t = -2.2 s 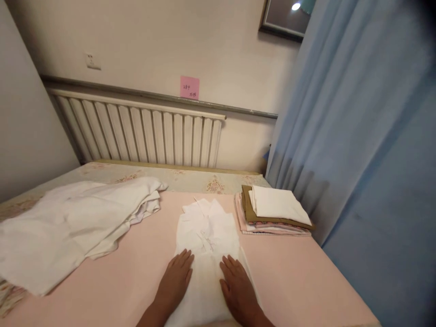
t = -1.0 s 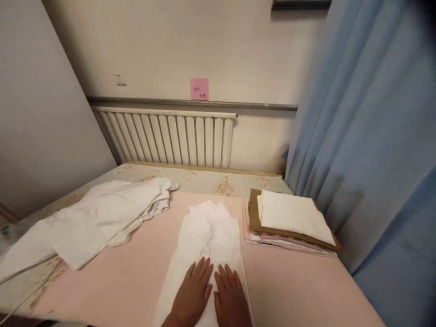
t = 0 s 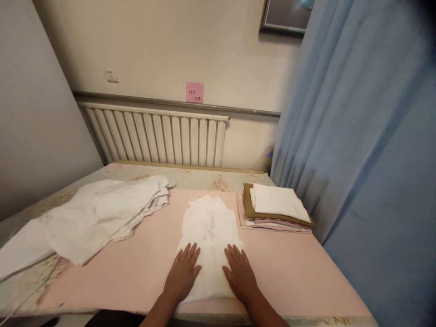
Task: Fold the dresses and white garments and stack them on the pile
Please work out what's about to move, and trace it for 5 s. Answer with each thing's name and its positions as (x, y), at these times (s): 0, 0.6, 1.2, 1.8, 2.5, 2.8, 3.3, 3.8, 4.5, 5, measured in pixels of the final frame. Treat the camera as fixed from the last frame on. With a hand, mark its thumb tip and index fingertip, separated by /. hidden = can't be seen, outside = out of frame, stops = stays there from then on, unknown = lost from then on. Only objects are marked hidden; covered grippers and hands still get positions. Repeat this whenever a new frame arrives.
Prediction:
left hand: (198, 265)/(201, 249) (189, 283)/(193, 262) (185, 296)/(193, 276) (165, 303)/(189, 279) (213, 275)/(217, 258) (212, 275)/(216, 258) (210, 275)/(212, 257) (198, 272)/(198, 255) stops
right hand: (226, 265)/(225, 250) (238, 286)/(234, 265) (246, 293)/(235, 273) (257, 294)/(239, 279) (222, 281)/(215, 267) (221, 278)/(215, 266) (222, 283)/(215, 268) (212, 276)/(211, 261) (218, 285)/(218, 264) (218, 274)/(217, 255)

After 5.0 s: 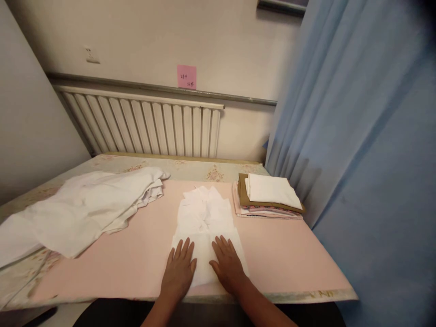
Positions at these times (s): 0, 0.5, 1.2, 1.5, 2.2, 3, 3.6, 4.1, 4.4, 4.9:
left hand: (193, 259)/(194, 243) (188, 253)/(188, 240) (209, 254)/(210, 239) (203, 252)/(205, 238) (204, 239)/(205, 236) (202, 237)/(206, 236) (202, 234)/(205, 232) (205, 230)/(207, 231) (202, 231)/(207, 228) (205, 238)/(209, 234)
right hand: (213, 260)/(212, 243) (219, 252)/(219, 237) (221, 251)/(219, 237) stops

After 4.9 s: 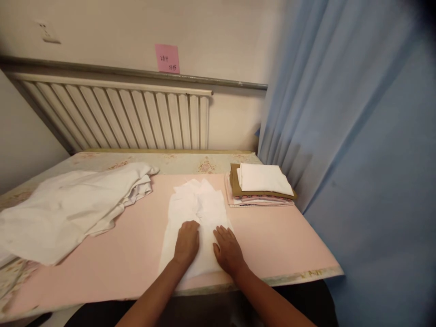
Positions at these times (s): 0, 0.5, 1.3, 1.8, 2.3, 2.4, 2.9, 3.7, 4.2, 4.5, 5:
folded white garment: (201, 228) (201, 228) (201, 228) (201, 228) (201, 228) (201, 228) (198, 229) (200, 240) (200, 230) stops
left hand: (196, 232)/(201, 228) (203, 247)/(204, 231) (186, 248)/(187, 232) (186, 248)/(187, 233) (180, 273)/(184, 250) (179, 282)/(182, 255) (160, 276)/(173, 259) (153, 248)/(157, 248) (167, 218)/(168, 218) (168, 228)/(165, 221) (167, 240)/(163, 230)
right hand: (216, 243)/(213, 231) (217, 244)/(213, 232) (214, 241)/(210, 231) (207, 248)/(204, 234) (224, 273)/(218, 251) (227, 267)/(219, 251) (238, 260)/(224, 252) (242, 235)/(239, 232) (224, 213)/(223, 208) (225, 214)/(226, 205) (232, 235)/(232, 225)

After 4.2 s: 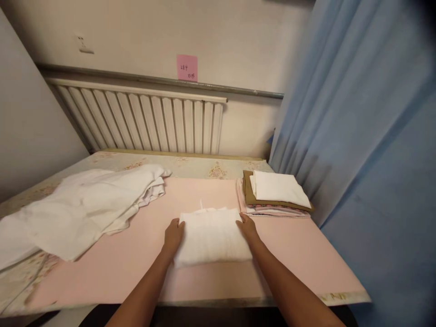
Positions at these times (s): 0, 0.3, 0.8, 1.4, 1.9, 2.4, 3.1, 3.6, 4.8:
folded white garment: (212, 236) (212, 235) (212, 238) (214, 243) (214, 242) (213, 244) stops
left hand: (182, 222)/(182, 222) (183, 232)/(179, 225) (181, 245)/(177, 233) (193, 244)/(188, 231) (219, 247)/(218, 234) (218, 247)/(218, 234) (208, 246)/(209, 233) (189, 249)/(188, 236) (180, 271)/(175, 279)
right hand: (238, 221)/(237, 215) (240, 222)/(240, 213) (247, 245)/(247, 234) (249, 250)/(246, 241) (250, 250)/(247, 241) (233, 245)/(227, 231) (223, 240)/(220, 230) stops

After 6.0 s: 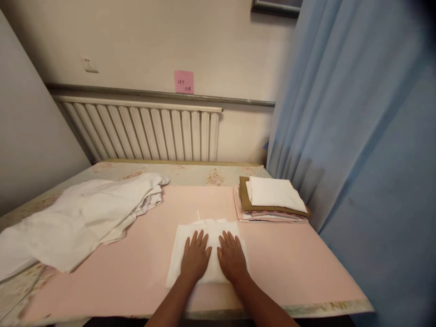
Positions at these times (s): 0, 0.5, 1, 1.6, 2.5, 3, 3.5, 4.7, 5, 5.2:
folded white garment: (208, 251) (208, 251) (208, 251) (208, 251) (208, 251) (208, 251) (208, 251) (207, 252) (208, 252) (222, 228)
left hand: (208, 248)/(207, 235) (192, 250)/(190, 236) (188, 252)/(185, 239) (187, 252)/(185, 239) (187, 252)/(185, 239) (187, 252)/(185, 240) (187, 252)/(185, 240) (182, 241)/(180, 245) (186, 235)/(186, 236) (200, 216)/(199, 210)
right hand: (219, 248)/(219, 237) (219, 248)/(219, 238) (219, 249)/(219, 239) (220, 249)/(218, 239) (221, 249)/(219, 239) (221, 249)/(219, 239) (221, 248)/(219, 239) (241, 250)/(241, 249) (241, 247)/(237, 243) (258, 223)/(251, 213)

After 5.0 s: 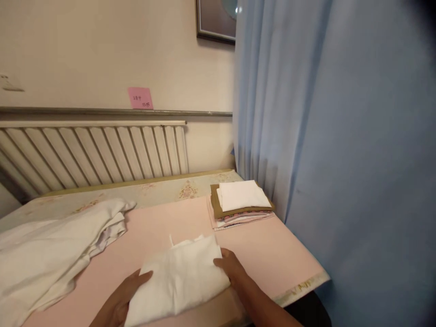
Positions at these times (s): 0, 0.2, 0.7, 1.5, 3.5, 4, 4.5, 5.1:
folded white garment: (179, 278) (189, 246) (237, 180) (241, 190) (239, 199) stops
loose white garment: (54, 254) (54, 254) (54, 254) (54, 254) (54, 254) (74, 250) (99, 252) (132, 274)
left hand: (153, 265)/(155, 266) (165, 239)/(166, 232) (217, 182)/(216, 175) (222, 194)/(220, 190) (19, 313)/(5, 317) (50, 279)/(46, 287) (120, 268)/(116, 274) (172, 288)/(168, 297)
right hand: (214, 260)/(211, 257) (225, 230)/(219, 222) (259, 177)/(256, 172) (262, 183)/(262, 178) unknown

